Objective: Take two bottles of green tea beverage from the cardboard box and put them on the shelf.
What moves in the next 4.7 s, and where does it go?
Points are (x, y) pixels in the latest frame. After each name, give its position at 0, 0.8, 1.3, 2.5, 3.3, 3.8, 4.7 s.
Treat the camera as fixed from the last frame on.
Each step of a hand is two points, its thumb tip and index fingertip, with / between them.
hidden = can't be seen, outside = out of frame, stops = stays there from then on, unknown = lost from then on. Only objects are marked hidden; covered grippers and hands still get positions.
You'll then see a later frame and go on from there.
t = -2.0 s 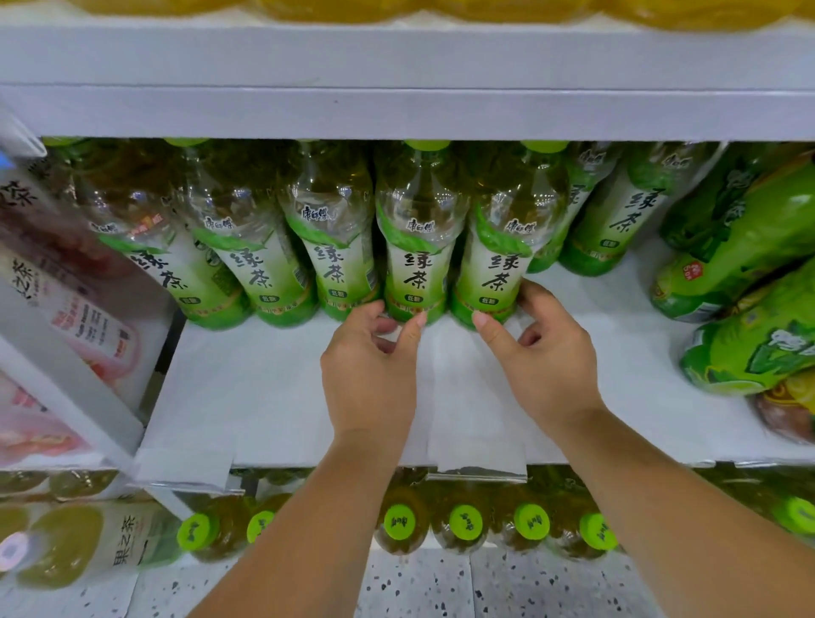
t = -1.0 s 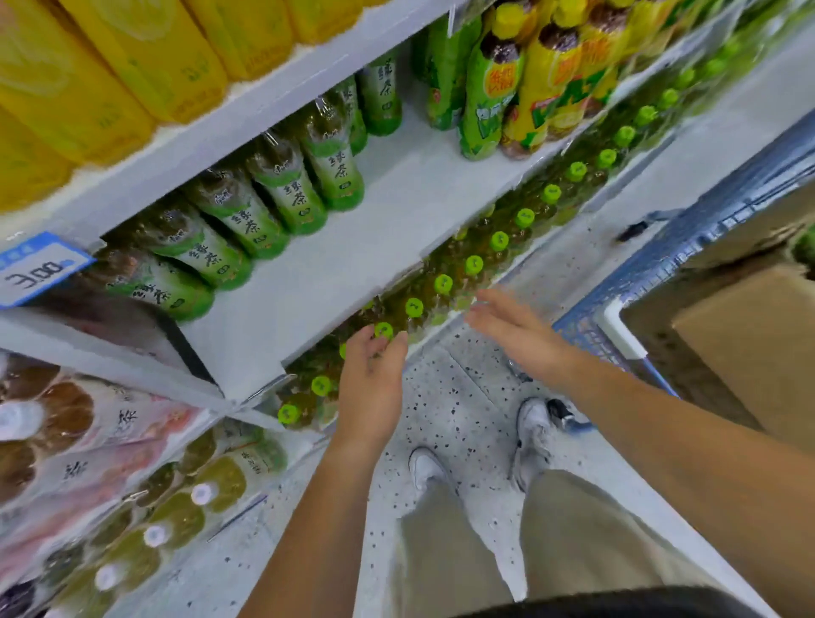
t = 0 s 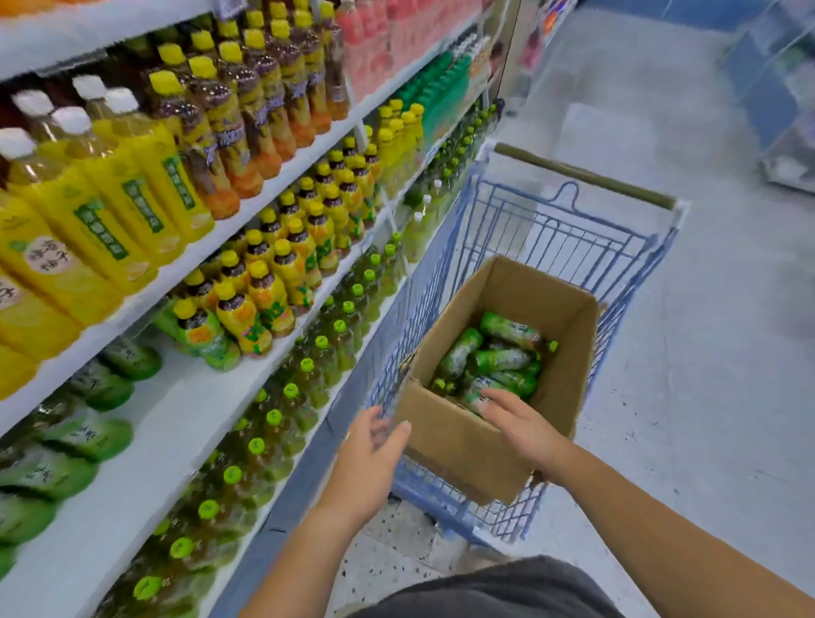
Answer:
green tea bottle: (460, 354) (460, 354) (459, 357) (461, 371) (464, 369) (468, 375) (466, 342)
green tea bottle: (502, 361) (502, 361) (504, 358) (507, 387) (510, 388) (505, 382) (542, 360)
left hand: (407, 418)/(387, 399) (484, 338)/(466, 337) (463, 375)/(443, 373) (490, 338)/(479, 332) (474, 383)/(464, 370) (485, 380)/(472, 377) (481, 361)/(472, 345)
right hand: (477, 400)/(479, 388) (505, 362)/(505, 367) (501, 356)/(503, 372) (492, 385)/(506, 395) (493, 384)/(501, 394) (493, 371)/(492, 384) (521, 355)/(524, 359)

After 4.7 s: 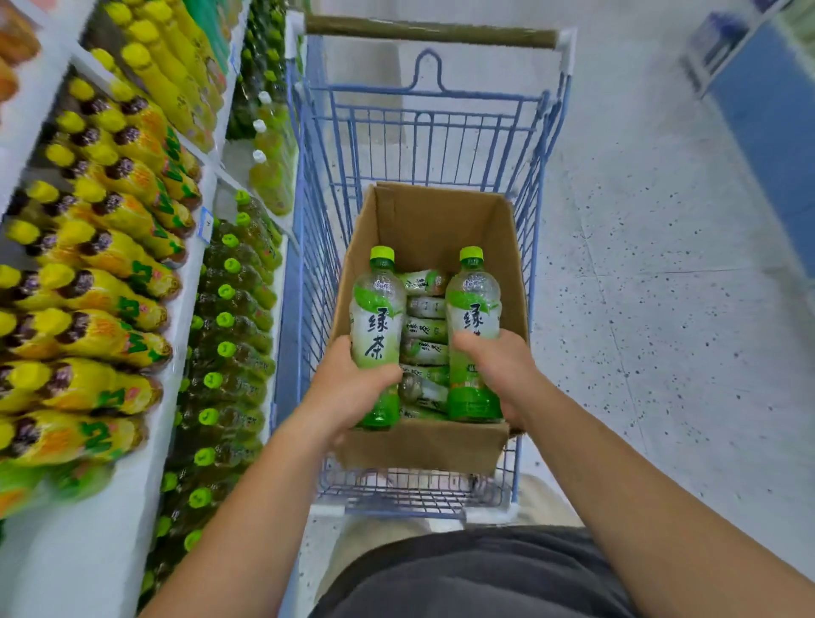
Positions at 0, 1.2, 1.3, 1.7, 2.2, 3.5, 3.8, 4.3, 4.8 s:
green tea bottle: (377, 335) hidden hidden outside outside outside outside outside outside
green tea bottle: (472, 334) outside outside outside outside outside outside outside outside
left hand: (401, 376)/(384, 351) outside outside outside outside (76, 615)/outside (52, 609)/outside (26, 604)/outside (17, 605)/outside
right hand: (446, 339)/(451, 337) outside outside outside outside (88, 569)/(64, 560) (69, 564)/(49, 533) (50, 547)/(39, 517) (31, 552)/(23, 517)

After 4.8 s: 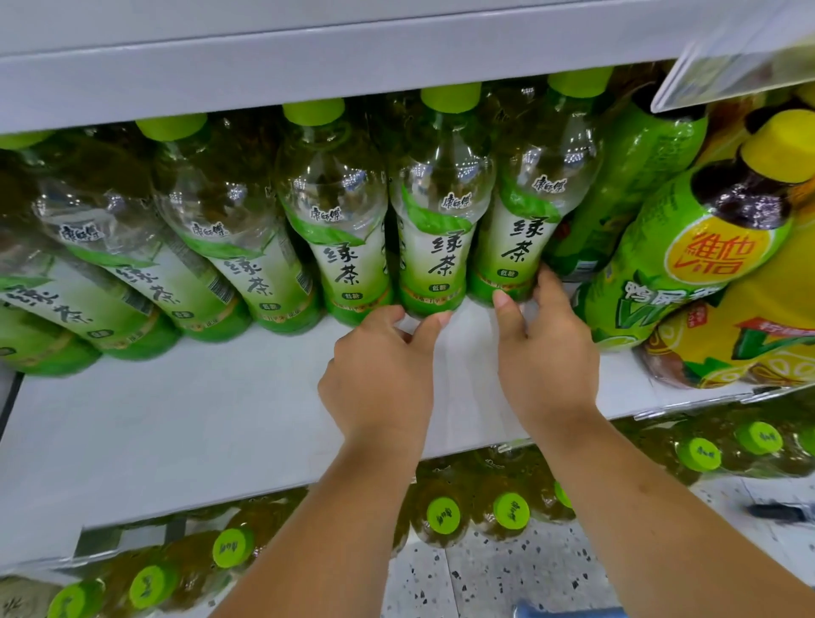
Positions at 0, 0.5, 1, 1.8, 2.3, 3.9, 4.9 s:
green tea bottle: (439, 210) (440, 211) (438, 232) stops
green tea bottle: (535, 198) (530, 199) (524, 219) stops
left hand: (440, 303)/(398, 297) (440, 309)/(414, 327) (439, 327)/(404, 303) outside unknown
right hand: (502, 290)/(534, 259) (509, 290)/(531, 262) (514, 311)/(531, 286) outside unknown

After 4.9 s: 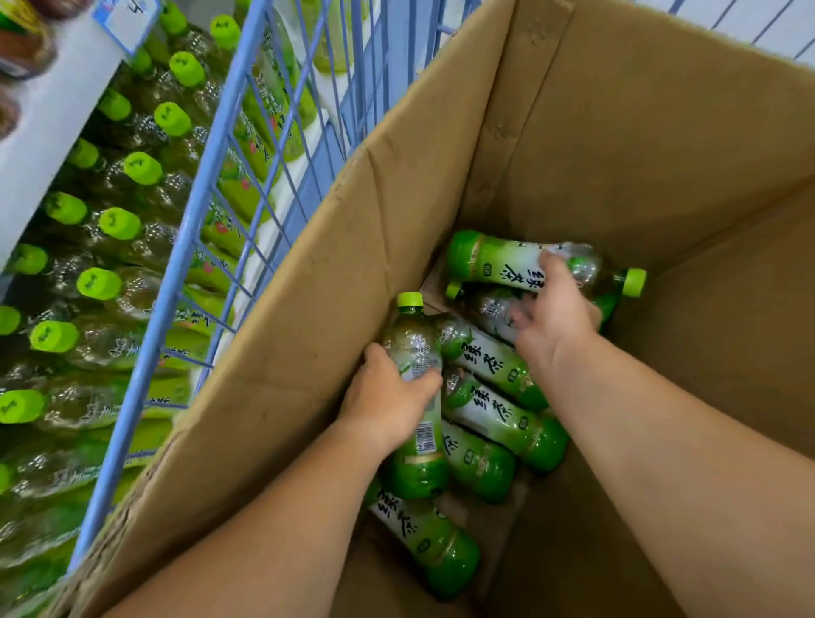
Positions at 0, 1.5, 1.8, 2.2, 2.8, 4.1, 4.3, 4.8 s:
green tea bottle: (414, 392) (418, 420) outside hidden hidden hidden hidden hidden
green tea bottle: (540, 268) (534, 436) (644, 563) hidden hidden hidden hidden hidden
left hand: (439, 367)/(403, 363) (457, 407)/(407, 364) (467, 533)/(406, 429) unknown
right hand: (535, 256)/(544, 284) (484, 435)/(509, 426) (530, 506)/(565, 492) unknown

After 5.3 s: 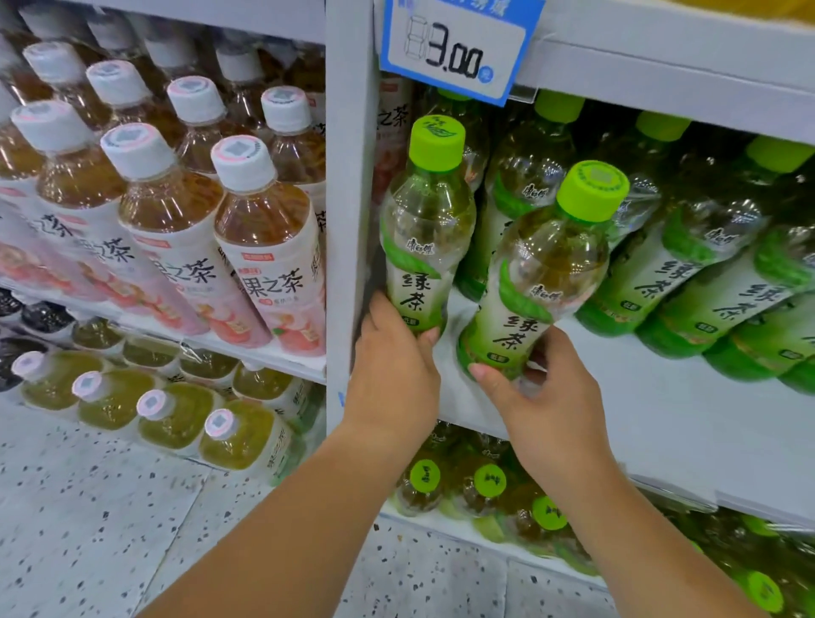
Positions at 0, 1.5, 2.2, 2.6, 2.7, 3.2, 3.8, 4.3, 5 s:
green tea bottle: (535, 278) (508, 248) (506, 257) stops
left hand: (428, 328)/(392, 300) (425, 324)/(409, 304) (423, 392)/(411, 351) outside/(397, 488) outside/(397, 571) unknown
right hand: (472, 366)/(504, 324) (487, 335)/(506, 300) (546, 421)/(548, 391) outside outside unknown

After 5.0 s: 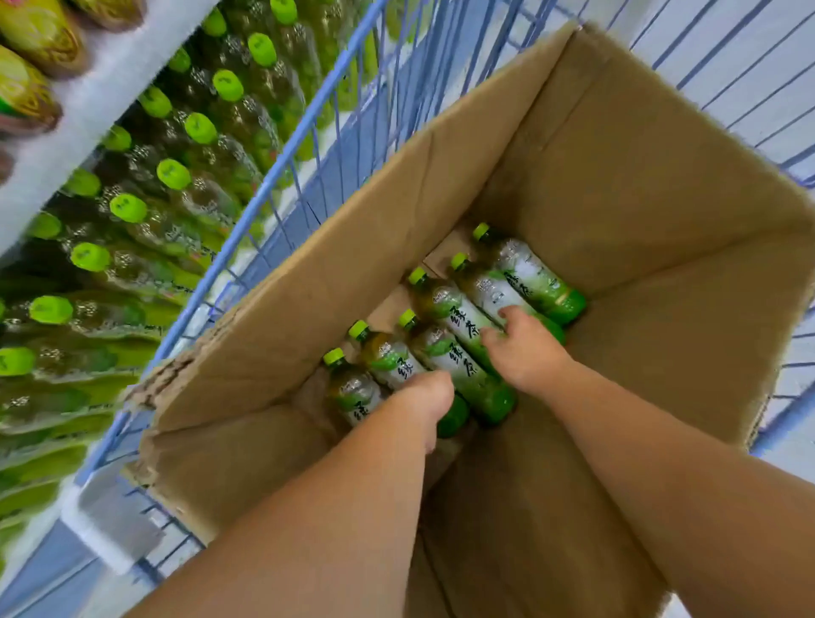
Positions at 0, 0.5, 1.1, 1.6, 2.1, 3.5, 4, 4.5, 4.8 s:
green tea bottle: (402, 373) (406, 378) (407, 381) (423, 360) (405, 388) hidden hidden outside outside
green tea bottle: (460, 319) (459, 316) (457, 324) (484, 336) (532, 370) hidden hidden outside outside
left hand: (438, 371)/(423, 384) (432, 370)/(405, 387) (449, 372)/(437, 378) (458, 381)/(449, 371) (458, 462)/(434, 388) unknown
right hand: (483, 327)/(501, 318) (465, 334)/(486, 321) (452, 349)/(478, 317) (459, 353)/(477, 346) (478, 394)/(513, 368) unknown

